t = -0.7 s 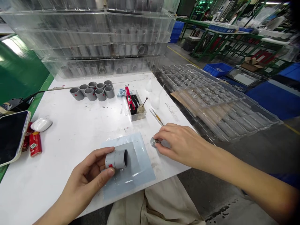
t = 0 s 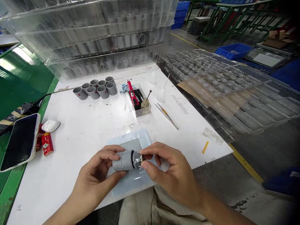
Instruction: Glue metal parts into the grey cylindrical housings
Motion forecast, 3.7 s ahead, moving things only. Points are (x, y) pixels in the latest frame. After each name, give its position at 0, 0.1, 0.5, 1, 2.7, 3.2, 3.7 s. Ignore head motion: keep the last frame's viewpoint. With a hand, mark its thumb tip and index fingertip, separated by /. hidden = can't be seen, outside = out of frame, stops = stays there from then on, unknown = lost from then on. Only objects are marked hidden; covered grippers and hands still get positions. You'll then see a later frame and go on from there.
grey cylindrical housing: (123, 161) (124, 161) (124, 161) (124, 162) (122, 157) (121, 153) (121, 152)
round metal part: (138, 160) (138, 160) (138, 160) (137, 161) (122, 155) (121, 153) (122, 153)
thin metal rod tool: (148, 96) (148, 96) (148, 96) (148, 96) (148, 94) (138, 113) (122, 141)
left hand: (123, 168)/(118, 160) (122, 168)/(118, 161) (123, 169)/(118, 161) (124, 169)/(120, 159) (121, 162)/(122, 147) (121, 163)/(120, 145) (122, 160)/(121, 144)
right hand: (146, 162)/(140, 156) (146, 162)/(140, 156) (146, 163)/(139, 156) (144, 164)/(137, 156) (149, 90)/(150, 95) unknown

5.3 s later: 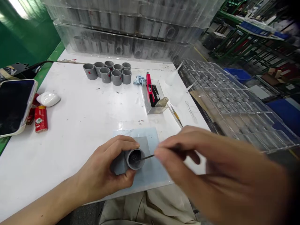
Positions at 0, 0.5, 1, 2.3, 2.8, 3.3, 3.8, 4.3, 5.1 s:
grey cylindrical housing: (135, 159) (134, 162) (135, 161) (115, 159) hidden hidden hidden hidden hidden
thin metal rod tool: hidden (151, 148) hidden (171, 93) stops
grey cylindrical housing: (90, 71) (90, 71) (90, 71) (90, 71) (90, 71) (90, 71) (85, 82) (126, 146) (120, 147)
white glue bottle: (176, 97) (176, 97) (176, 97) (176, 97) (176, 97) (176, 97) (176, 97) (201, 92) (224, 143)
left hand: (129, 166)/(140, 150) (128, 165)/(140, 152) (126, 165)/(141, 150) (104, 160)/(127, 147) unknown

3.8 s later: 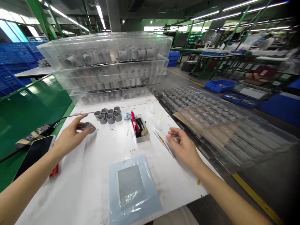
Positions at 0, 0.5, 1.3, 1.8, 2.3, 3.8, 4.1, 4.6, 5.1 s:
grey cylindrical housing: (88, 128) (119, 177) (115, 178) (114, 184) (114, 188) (115, 189) stops
white glue bottle: (158, 124) (169, 119) (157, 159) (148, 166) (144, 166) (142, 165) (142, 164) (145, 162) (145, 162)
left hand: (94, 125)/(88, 115) (124, 184)/(119, 168) (113, 176)/(116, 169) (112, 181)/(119, 174) (112, 184)/(119, 179) stops
right hand: (169, 135)/(170, 129) (166, 120)/(167, 114) (145, 158)/(141, 159) (137, 169)/(134, 169) (131, 169)/(131, 173) (129, 166)/(132, 178) (131, 165)/(131, 175) (134, 164)/(133, 170) (135, 163)/(132, 168)

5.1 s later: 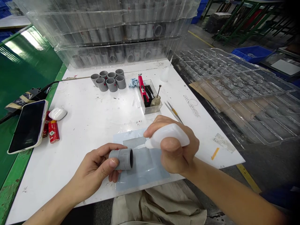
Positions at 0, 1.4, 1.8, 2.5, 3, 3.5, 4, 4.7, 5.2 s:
grey cylindrical housing: (121, 159) (124, 171) (123, 170) (123, 171) (125, 168) (126, 169) (126, 169) (127, 170) (127, 172)
white glue bottle: (169, 136) (201, 187) (187, 171) (184, 171) (188, 168) (187, 163) (187, 169) (197, 185) (190, 178)
left hand: (117, 155)/(126, 151) (127, 175)/(130, 161) (123, 173)/(130, 160) (123, 173)/(132, 160) (122, 176)/(130, 157) (123, 176)/(131, 160) stops
right hand: (161, 137)/(147, 142) (203, 185)/(175, 175) (187, 162)/(167, 165) (184, 162)/(164, 165) (193, 157)/(169, 165) (189, 150)/(168, 158) (189, 158)/(168, 164) (205, 180)/(175, 171) (190, 173)/(170, 168)

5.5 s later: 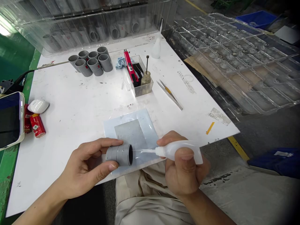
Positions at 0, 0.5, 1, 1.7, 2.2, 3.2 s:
white glue bottle: (182, 151) (182, 151) (177, 145) (173, 142) (173, 142) (177, 141)
left hand: (116, 161)/(120, 143) (117, 160)/(120, 142) (116, 156)/(120, 148) stops
right hand: (185, 146)/(163, 145) (186, 142)/(163, 149) (176, 135)/(158, 145) (172, 132)/(155, 144) (174, 133)/(156, 141) (181, 130)/(158, 139)

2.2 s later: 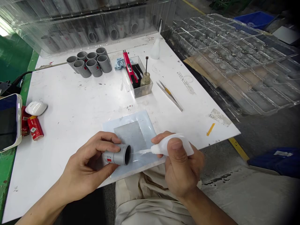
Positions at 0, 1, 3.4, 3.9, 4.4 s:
white glue bottle: (174, 145) (178, 144) (157, 68) stops
right hand: (174, 136)/(156, 144) (182, 134)/(158, 142) (199, 105)/(197, 102) (193, 102)/(204, 106) (195, 104)/(197, 103)

